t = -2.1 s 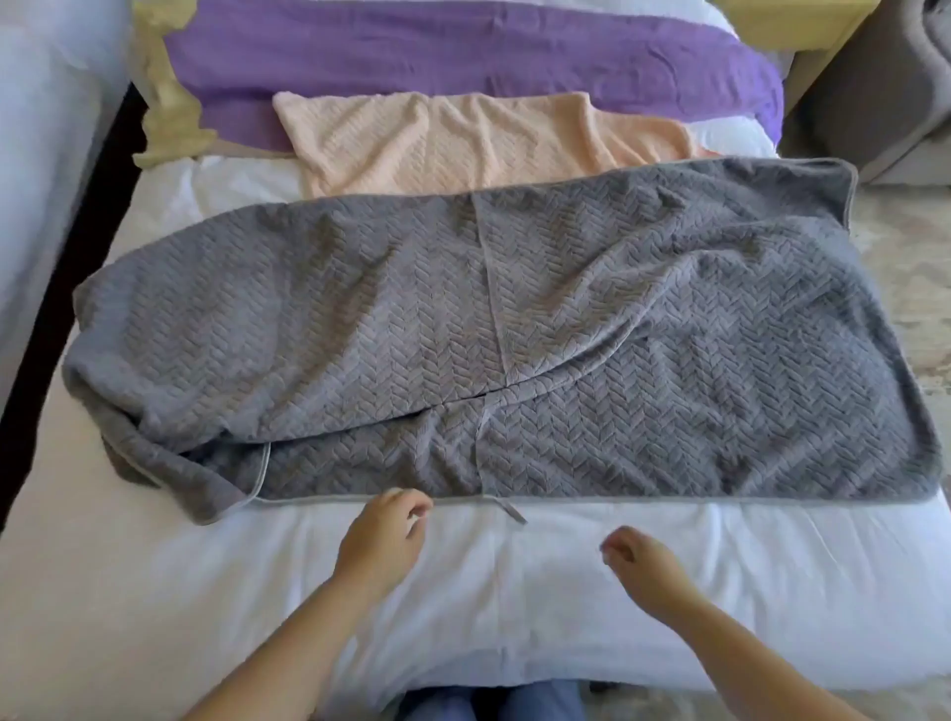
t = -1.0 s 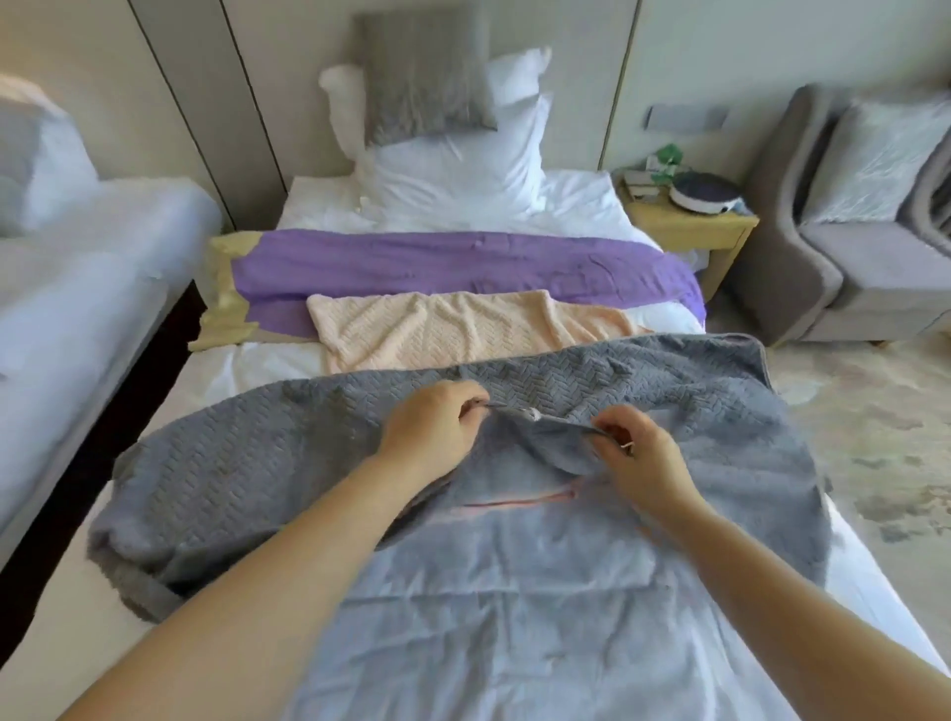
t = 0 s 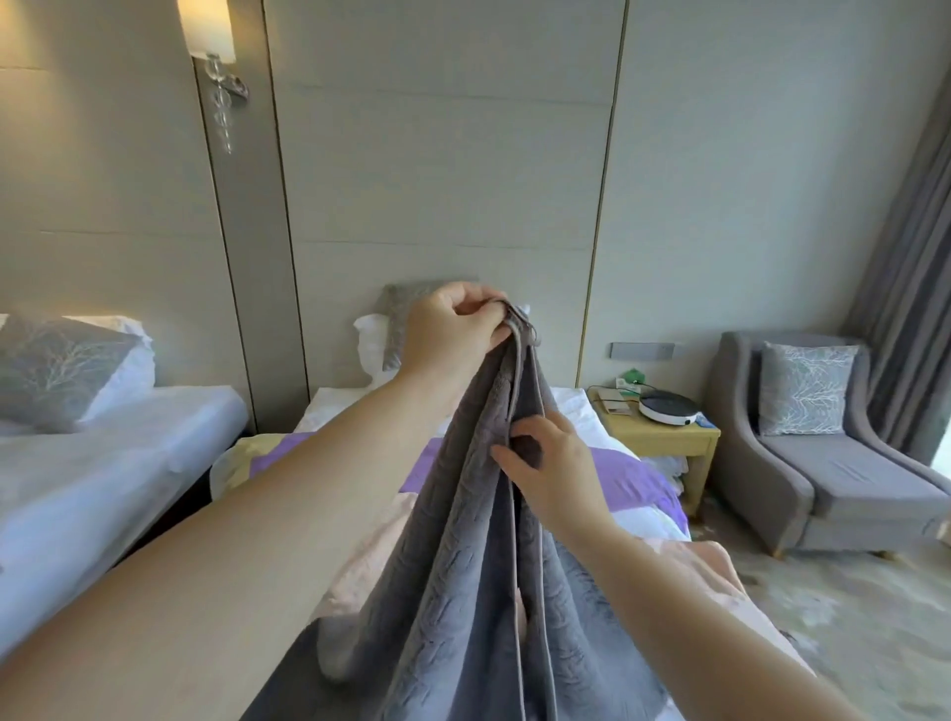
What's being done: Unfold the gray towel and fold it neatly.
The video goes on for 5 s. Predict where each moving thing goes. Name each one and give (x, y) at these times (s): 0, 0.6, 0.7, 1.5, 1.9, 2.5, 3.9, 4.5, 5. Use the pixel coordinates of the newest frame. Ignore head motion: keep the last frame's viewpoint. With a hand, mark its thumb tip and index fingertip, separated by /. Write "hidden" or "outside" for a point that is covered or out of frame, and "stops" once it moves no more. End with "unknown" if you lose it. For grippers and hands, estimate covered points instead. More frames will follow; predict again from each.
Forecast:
gray herringbone towel: (475, 572) (502, 510) (505, 512) (469, 527) (475, 512) (496, 553) (497, 581) (487, 568) (465, 565)
left hand: (499, 305)/(508, 297) (411, 279)/(420, 274) (443, 310)/(421, 299) (502, 321)/(489, 332) (403, 319)/(393, 333) (506, 371)/(508, 402) (496, 430)/(501, 455) (496, 421)/(506, 434) (481, 386)/(495, 387)
right hand: (495, 447)/(505, 439) (560, 381)/(548, 391) (548, 378)/(544, 388) (517, 505)/(531, 504) (568, 421)/(561, 418) (542, 463)/(547, 448) (513, 466)/(519, 454) (512, 431)/(516, 423) (503, 447)/(510, 436)

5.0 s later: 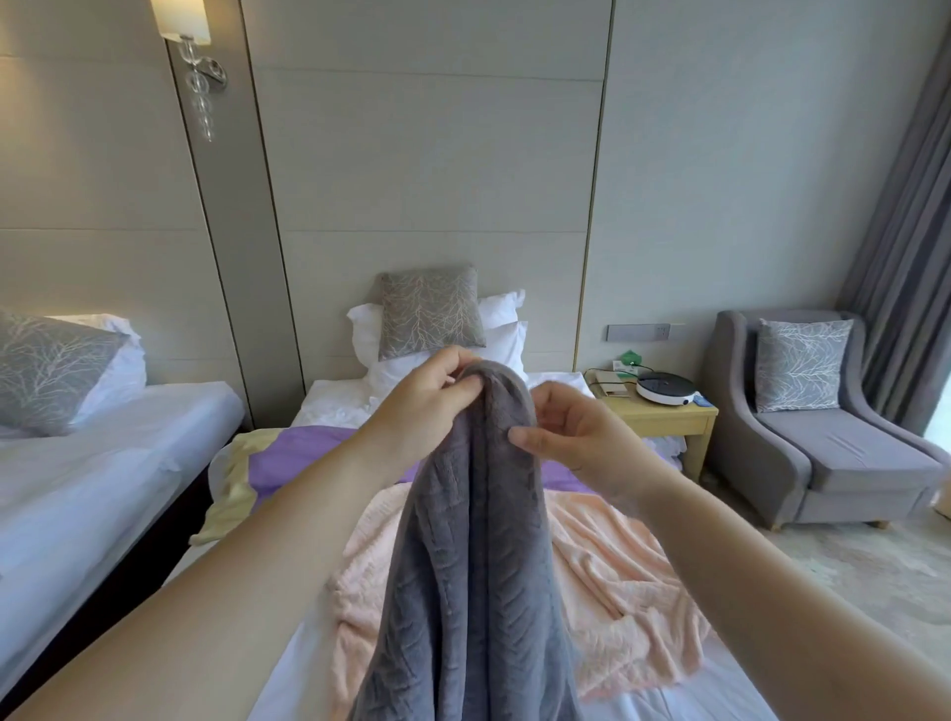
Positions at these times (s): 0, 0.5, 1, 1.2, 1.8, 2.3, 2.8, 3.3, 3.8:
gray herringbone towel: (475, 557) (463, 557) (438, 557) (429, 554) (513, 619) (471, 561) (450, 558) (462, 554) (469, 610)
left hand: (487, 374)/(501, 375) (488, 374)/(486, 397) (463, 310)/(460, 318) (415, 278)/(409, 293) (529, 471)/(490, 467) (474, 359)/(463, 358) (387, 339)/(374, 346) (354, 353)/(343, 365) (364, 423)/(352, 420)
right hand: (512, 438)/(519, 426) (516, 413)/(518, 409) (487, 520)/(493, 507) (487, 580)/(496, 577) (523, 455)/(511, 454) (523, 553)/(523, 529) (591, 576)/(621, 562) (635, 529)/(670, 532) (621, 512)/(629, 516)

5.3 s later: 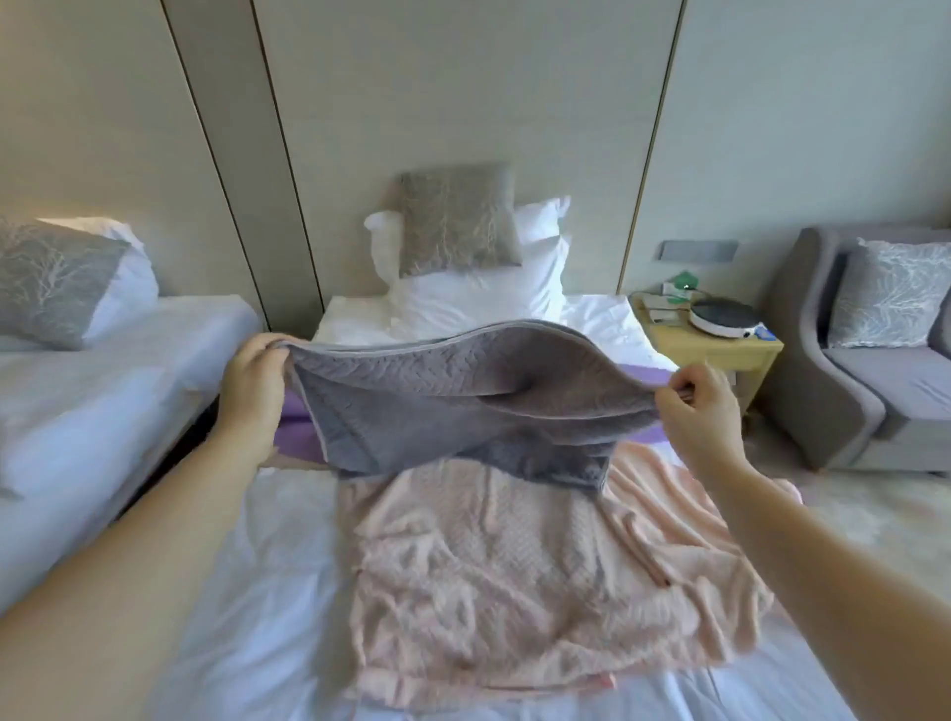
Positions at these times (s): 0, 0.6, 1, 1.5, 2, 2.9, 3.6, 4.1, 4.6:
gray herringbone towel: (468, 404) (469, 614) (465, 648) (444, 659) (411, 680) outside (413, 697) outside outside
left hand: (281, 350)/(302, 341) outside outside outside outside outside outside outside outside
right hand: (667, 395)/(669, 396) outside outside outside outside outside outside outside outside

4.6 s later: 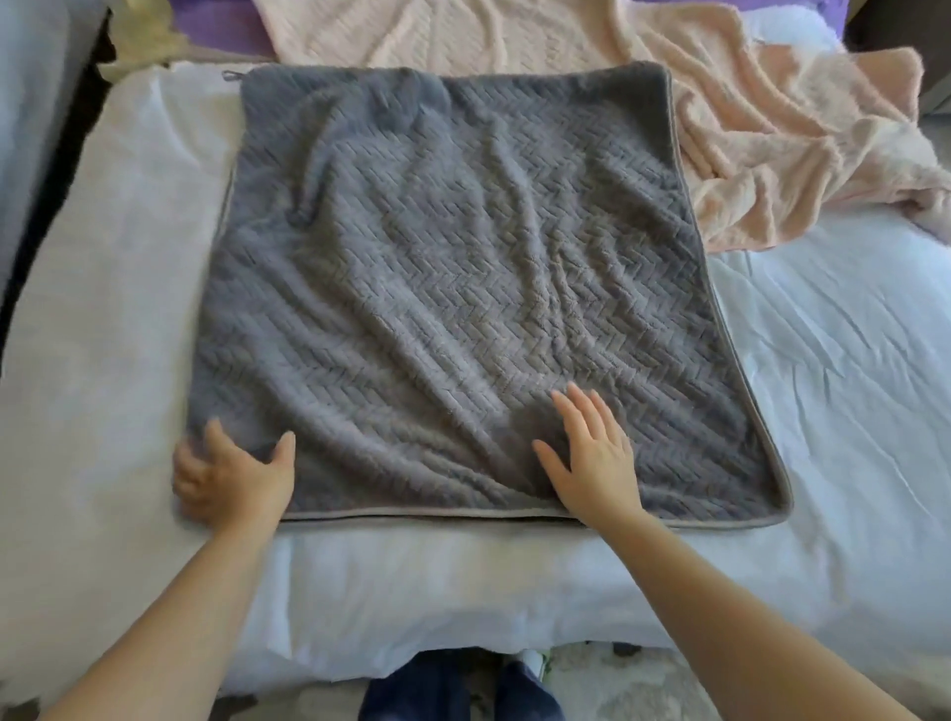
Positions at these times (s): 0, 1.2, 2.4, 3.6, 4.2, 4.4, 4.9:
gray herringbone towel: (468, 290) (454, 285) (456, 247) (493, 253) (466, 295) stops
left hand: (285, 439)/(217, 432) (209, 366)/(198, 389) (237, 51)/(243, 55) (449, 48)/(448, 56) (468, 131)/(466, 111) (492, 155)/(489, 134) (505, 258)/(509, 227)
right hand: (539, 439)/(556, 390) (399, 370)/(420, 328) (408, 145)/(421, 124) (687, 34)/(686, 43) (590, 180)/(609, 157) (631, 172)/(657, 150) (659, 321)/(688, 293)

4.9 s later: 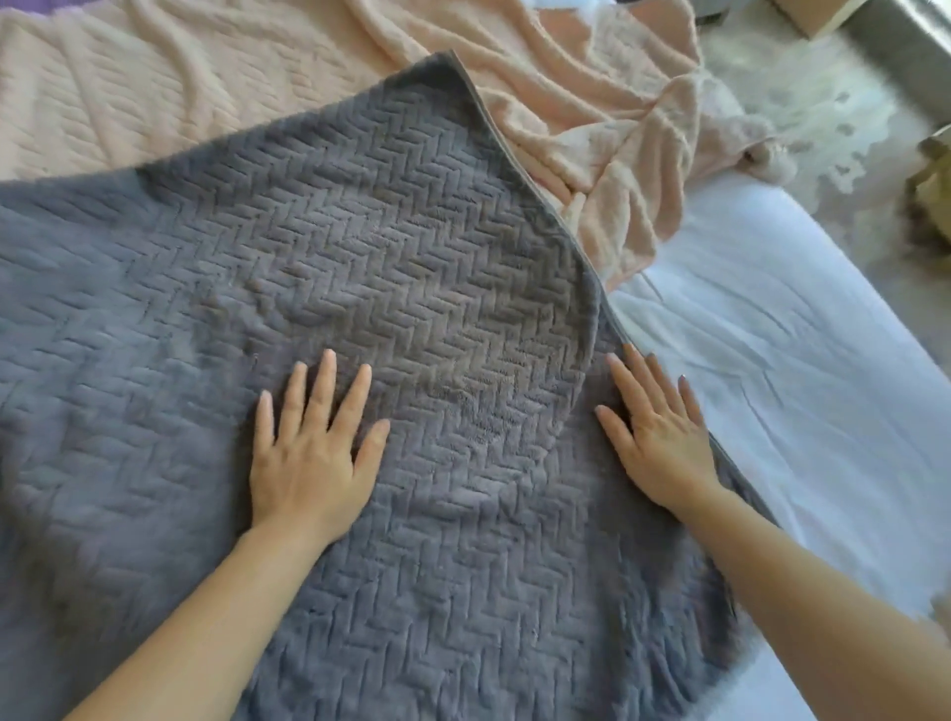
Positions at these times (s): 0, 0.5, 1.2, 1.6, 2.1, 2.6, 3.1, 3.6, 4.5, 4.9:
gray herringbone towel: (334, 416) (346, 423) (329, 544) (309, 600) outside (498, 477) (528, 455) (547, 469) (536, 459) (537, 468)
left hand: (379, 423)/(358, 368) (539, 559)/(531, 490) outside outside outside (734, 607)/(721, 565) outside/(638, 653) outside outside outside
right hand: (598, 409)/(608, 356) (775, 516)/(792, 527) outside/(423, 661) outside outside (771, 549)/(749, 549) (723, 562)/(732, 562) (794, 535)/(795, 557) (770, 518)/(772, 528) (755, 543)/(751, 516)

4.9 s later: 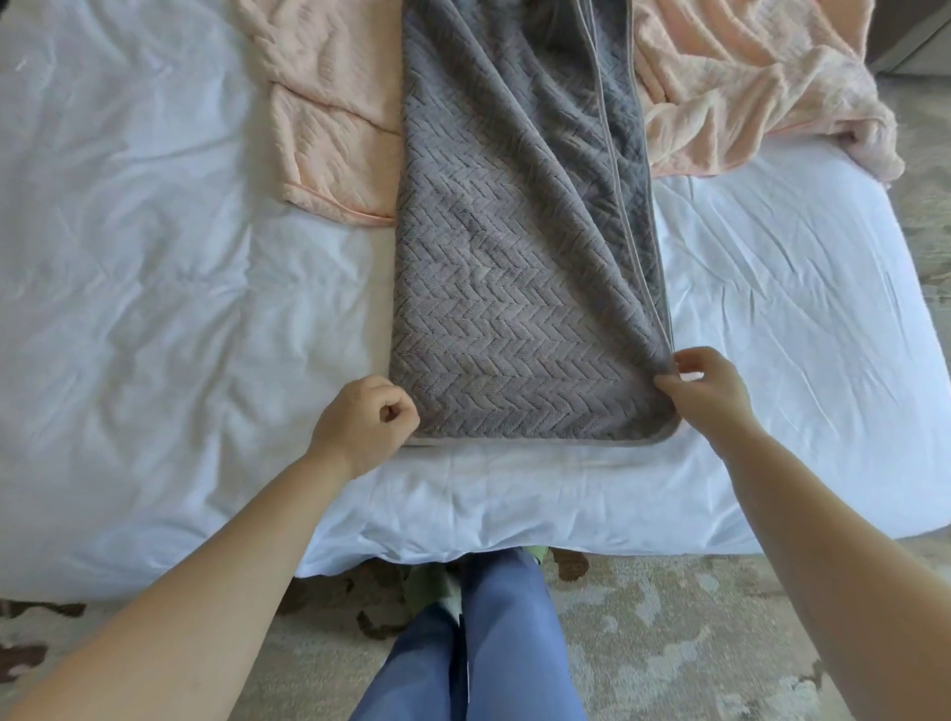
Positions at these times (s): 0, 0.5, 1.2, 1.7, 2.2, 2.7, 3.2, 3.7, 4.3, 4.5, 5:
gray herringbone towel: (523, 216) (507, 254) (506, 231) (507, 214) (510, 219) (515, 216) (503, 212) (499, 240) stops
left hand: (414, 413)/(416, 423) (499, 249)/(481, 212) (489, 87)/(470, 57) outside outside outside outside (454, 27)/(441, 5) (491, 136)/(477, 110) (491, 224)/(482, 197) (471, 331)/(458, 304)
right hand: (658, 374)/(668, 361) (624, 201)/(629, 209) (577, 17)/(600, 13) outside outside outside/(619, 4) outside (582, 32)/(597, 7) (576, 117)/(593, 89) (572, 215)/(584, 178) (601, 332)/(618, 292)

